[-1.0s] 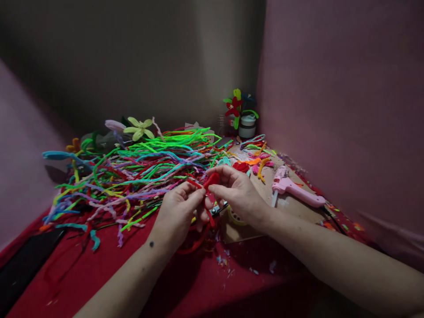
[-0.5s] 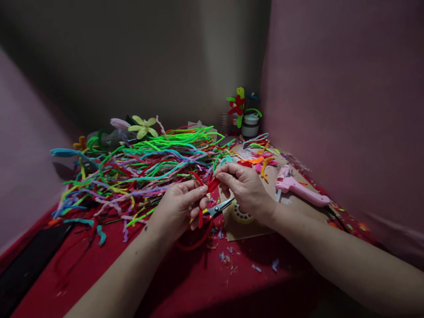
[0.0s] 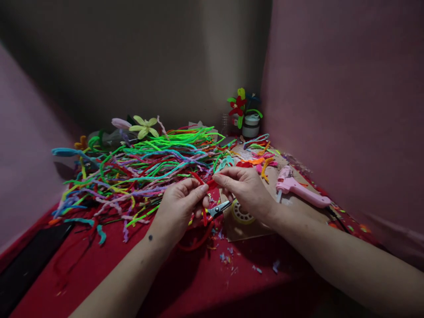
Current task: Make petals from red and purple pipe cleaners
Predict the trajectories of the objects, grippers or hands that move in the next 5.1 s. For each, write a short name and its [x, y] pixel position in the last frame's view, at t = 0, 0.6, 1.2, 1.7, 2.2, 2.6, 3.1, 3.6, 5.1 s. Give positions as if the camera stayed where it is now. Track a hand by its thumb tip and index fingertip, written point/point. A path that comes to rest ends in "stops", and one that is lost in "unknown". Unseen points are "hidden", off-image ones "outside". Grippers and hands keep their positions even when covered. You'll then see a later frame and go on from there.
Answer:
red pipe cleaner petal: [209, 185] [206, 188] [206, 190] [212, 188] [214, 189] [212, 188] [209, 193] [207, 198] [212, 186]
left hand: [211, 186]/[206, 196] [219, 194]/[215, 201] [218, 195]/[215, 199] [214, 191]/[211, 198] [208, 186]/[208, 182] [212, 193]/[210, 192] [205, 198]/[208, 198] [207, 191]/[208, 195] [214, 190]/[212, 187]
right hand: [217, 174]/[217, 184] [213, 183]/[214, 191] [213, 184]/[217, 194] [213, 180]/[213, 190] [209, 203]/[212, 206] [208, 203]/[216, 210] [213, 208]/[220, 210] [204, 208]/[215, 213] [215, 180]/[217, 192]

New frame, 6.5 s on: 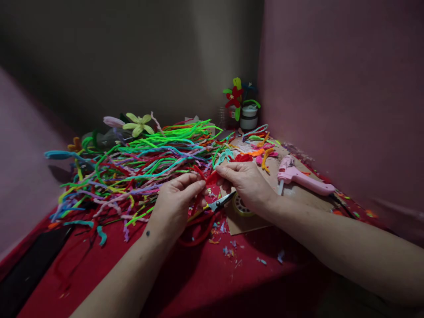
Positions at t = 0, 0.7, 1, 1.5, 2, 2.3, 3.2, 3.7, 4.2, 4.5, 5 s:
red pipe cleaner petal: [211, 178] [216, 174] [218, 176] [220, 174] [221, 177] [221, 174] [198, 157] [235, 151] [235, 154] [234, 152] hidden
left hand: [209, 183]/[207, 186] [209, 185]/[207, 184] [209, 186]/[208, 183] [208, 184]/[210, 185] [210, 193]/[208, 197] [210, 181]/[216, 183] [197, 174]/[195, 180] [234, 151]/[231, 156] [233, 153]/[228, 160] [230, 151]/[228, 156] [217, 152]/[221, 152]
right hand: [216, 167]/[223, 186] [210, 178]/[213, 184] [211, 186]/[212, 192] [212, 182]/[211, 187] [215, 186]/[220, 193] [217, 181]/[214, 186] [205, 183]/[207, 196] [191, 220]/[200, 221] [192, 223]/[200, 223] [191, 223]/[200, 223] [194, 225]/[201, 228]

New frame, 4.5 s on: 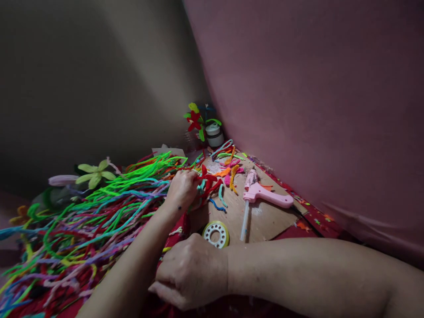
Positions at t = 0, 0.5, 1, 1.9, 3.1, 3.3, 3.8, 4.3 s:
orange pipe cleaner: hidden hidden hidden [149, 162] [160, 152] [166, 146] [175, 143] [147, 161]
left hand: [198, 179]/[198, 184] [182, 187]/[188, 184] [130, 156]/[131, 155] [148, 169]/[147, 166] [140, 172]/[138, 167] [140, 169]/[142, 168] [137, 162]/[143, 163] [137, 167]/[133, 162]
right hand: [151, 295]/[167, 284] [154, 296]/[168, 292] [158, 297]/[170, 295] [152, 296]/[174, 286] [165, 142]/[161, 145] [175, 135]/[172, 138] [192, 134]/[188, 136] [179, 212]/[171, 216]

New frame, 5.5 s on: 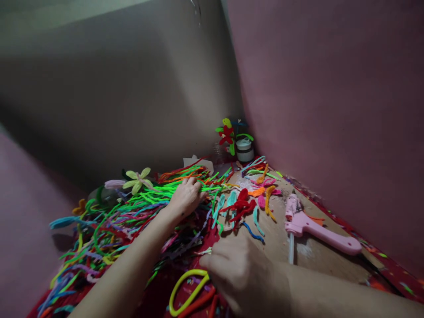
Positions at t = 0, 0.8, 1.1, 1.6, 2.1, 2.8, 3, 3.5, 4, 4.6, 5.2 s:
long red pipe cleaner: hidden hidden hidden hidden [105, 219] [221, 209] [229, 209] [234, 208] [233, 213] [222, 225] [222, 225]
left hand: [205, 193]/[201, 190] [193, 210]/[179, 182] [169, 238]/[177, 217] [129, 232]/[135, 230] [54, 257]/[67, 251] [187, 239]/[194, 234] [206, 229]/[209, 231] [213, 227]/[213, 227] [207, 246]/[209, 243] [191, 260]/[189, 273] [186, 264]/[189, 262]
right hand: [214, 272]/[206, 272] [206, 202]/[200, 206] [197, 200]/[190, 199] [171, 217]/[155, 199] [172, 221]/[164, 219] [227, 199]/[230, 202] [242, 198]/[241, 198] [248, 193]/[246, 196] [237, 189]/[227, 197] [244, 170]/[238, 175] [201, 243]/[204, 249]

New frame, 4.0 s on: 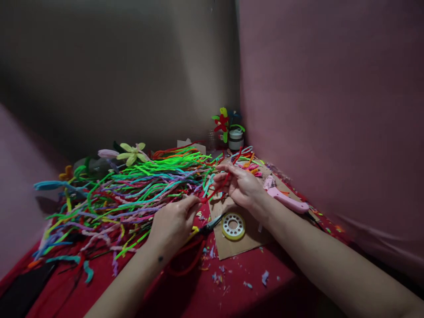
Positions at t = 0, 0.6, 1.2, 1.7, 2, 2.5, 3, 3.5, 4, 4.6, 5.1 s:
long red pipe cleaner: [222, 183] [213, 189] [215, 185] [222, 185] [222, 183] [235, 176] [246, 170] [249, 170] [249, 166] [248, 163] [243, 168]
scissors with yellow and red handles: [199, 236] [199, 236] [199, 236] [199, 236] [199, 236] [200, 235] [190, 222] [190, 213] [190, 213] [193, 216] [196, 218]
left hand: [199, 206]/[200, 207] [186, 211]/[183, 222] [184, 210]/[186, 212] [189, 214]/[191, 217] [189, 215]/[189, 223] [192, 241]/[190, 243] [183, 232]/[182, 229] [179, 229]/[185, 208] [179, 229]/[186, 209] [185, 230]/[191, 213] [188, 234]/[195, 214]
right hand: [228, 165]/[219, 169] [236, 148]/[230, 152] [197, 196]/[199, 201] [192, 209]/[194, 212] [191, 211]/[195, 214] [210, 190]/[212, 195] [219, 178]/[219, 182] [217, 181]/[217, 187] [213, 184]/[213, 191] [213, 186]/[213, 192] [213, 189]/[214, 194]

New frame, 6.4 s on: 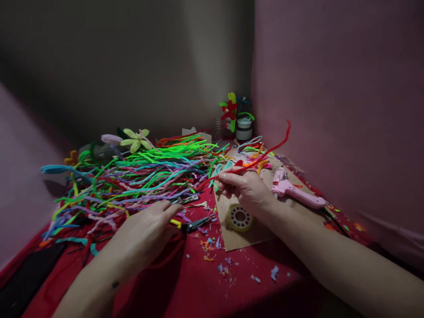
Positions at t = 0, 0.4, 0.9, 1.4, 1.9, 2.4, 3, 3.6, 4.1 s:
long red pipe cleaner: [250, 165] [242, 177] [208, 178] [204, 189] [198, 195] [190, 189] [184, 193] [180, 190] [176, 188]
scissors with yellow and red handles: [180, 229] [191, 232] stops
left hand: [183, 220]/[186, 217] [202, 191]/[203, 194] [169, 189]/[165, 182] [202, 193]/[204, 192] [199, 192]/[200, 191] [204, 195]/[206, 199] [182, 187]/[180, 185] [200, 195]/[200, 204] [199, 194]/[198, 208]
right hand: [221, 175]/[221, 180] [211, 188]/[210, 197] [232, 162]/[230, 168] [213, 179]/[208, 183] [204, 205]/[199, 205] [204, 211]/[203, 221] [201, 216]/[211, 223] [207, 200]/[204, 217] [203, 203]/[201, 219]

